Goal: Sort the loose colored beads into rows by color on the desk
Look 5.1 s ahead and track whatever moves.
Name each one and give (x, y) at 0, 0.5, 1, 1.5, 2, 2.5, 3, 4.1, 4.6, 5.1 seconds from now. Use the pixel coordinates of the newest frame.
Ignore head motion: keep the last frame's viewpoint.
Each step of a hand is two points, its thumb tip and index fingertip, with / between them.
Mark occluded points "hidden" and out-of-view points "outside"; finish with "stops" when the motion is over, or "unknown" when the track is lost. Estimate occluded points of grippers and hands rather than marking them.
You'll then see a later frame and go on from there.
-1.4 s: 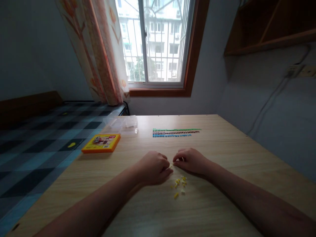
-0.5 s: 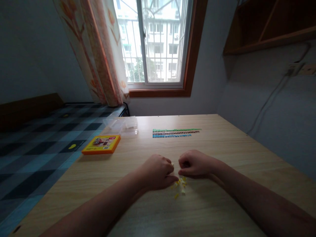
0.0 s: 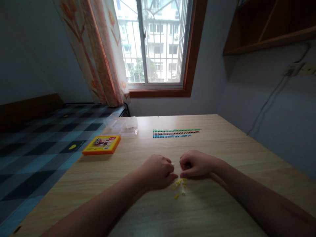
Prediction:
left hand: (174, 177)/(166, 178) (178, 182)/(167, 180) (174, 177)/(166, 177) (170, 165)/(163, 169) (172, 168)/(165, 172) stops
right hand: (183, 177)/(189, 173) (182, 177)/(188, 172) (182, 178)/(187, 173) (178, 168)/(186, 170) (179, 169)/(187, 169) (181, 179)/(188, 173) (180, 174)/(189, 172) (179, 170)/(187, 171) stops

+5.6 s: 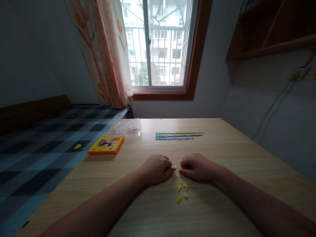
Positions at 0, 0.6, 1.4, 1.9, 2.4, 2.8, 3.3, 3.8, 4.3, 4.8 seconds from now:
left hand: (174, 170)/(167, 174) (173, 170)/(166, 174) (173, 170)/(166, 173) (173, 170)/(166, 173) (170, 162)/(165, 166) (168, 168)/(168, 167) (170, 169)/(169, 167) (175, 176)/(169, 169) (174, 167)/(167, 167) (174, 167)/(167, 167)
right hand: (181, 172)/(189, 174) (181, 172)/(189, 173) (181, 172)/(189, 173) (181, 172)/(189, 173) (182, 166)/(184, 169) (186, 173)/(182, 173) (181, 172)/(181, 170) (181, 171)/(180, 171) (188, 190)/(196, 182) (187, 191)/(196, 183)

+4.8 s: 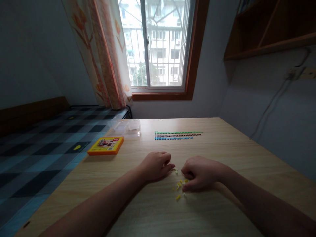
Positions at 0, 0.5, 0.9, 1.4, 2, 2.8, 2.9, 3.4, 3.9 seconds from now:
small white bead: (185, 195) (187, 208) (187, 208) (187, 207) hidden hidden hidden hidden (190, 180)
right hand: (186, 189)/(195, 182) (191, 190)/(197, 181) (190, 202)/(198, 188) (189, 201)/(197, 190) (199, 181)/(204, 176) (190, 177)/(197, 173) (190, 178)/(197, 173) (189, 175)/(197, 173) (190, 175)/(196, 172)

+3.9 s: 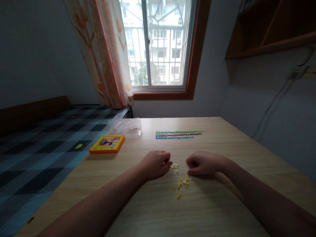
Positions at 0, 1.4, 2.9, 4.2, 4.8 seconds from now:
small white bead: (190, 179) hidden (195, 183) stops

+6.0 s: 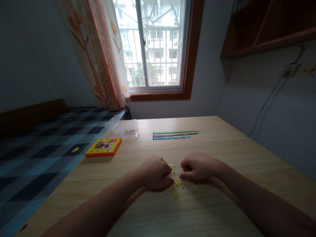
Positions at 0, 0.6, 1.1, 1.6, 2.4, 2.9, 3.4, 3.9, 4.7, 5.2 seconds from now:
left hand: (170, 181)/(163, 181) (169, 165)/(161, 169) (169, 174)/(162, 176) (172, 176)/(166, 178) (173, 177)/(166, 179) (173, 175)/(168, 176) (172, 174)/(167, 176) (165, 156)/(162, 160) (156, 151)/(157, 151) (159, 157)/(162, 158)
right hand: (182, 177)/(191, 175) (178, 165)/(187, 173) (189, 177)/(193, 174) (187, 177)/(191, 175) (183, 173)/(191, 174) (182, 172)/(191, 173) (182, 170)/(192, 173) (183, 168)/(191, 171) (178, 167)/(187, 171) (177, 160)/(185, 166)

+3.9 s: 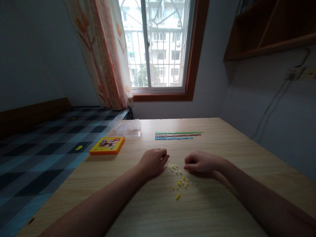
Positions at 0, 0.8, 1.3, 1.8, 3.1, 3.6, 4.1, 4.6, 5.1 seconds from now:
small cream bead: (167, 166) (164, 161) (164, 161) (164, 160) hidden hidden (154, 145) (154, 142) (155, 142)
left hand: (167, 156)/(164, 160) (159, 151)/(159, 151) (162, 157)/(164, 158) (158, 160)/(164, 161) (155, 153)/(155, 155) (153, 153)/(155, 156) (153, 148)/(155, 145) stops
right hand: (185, 168)/(193, 171) (181, 167)/(190, 171) (179, 161)/(187, 166) stops

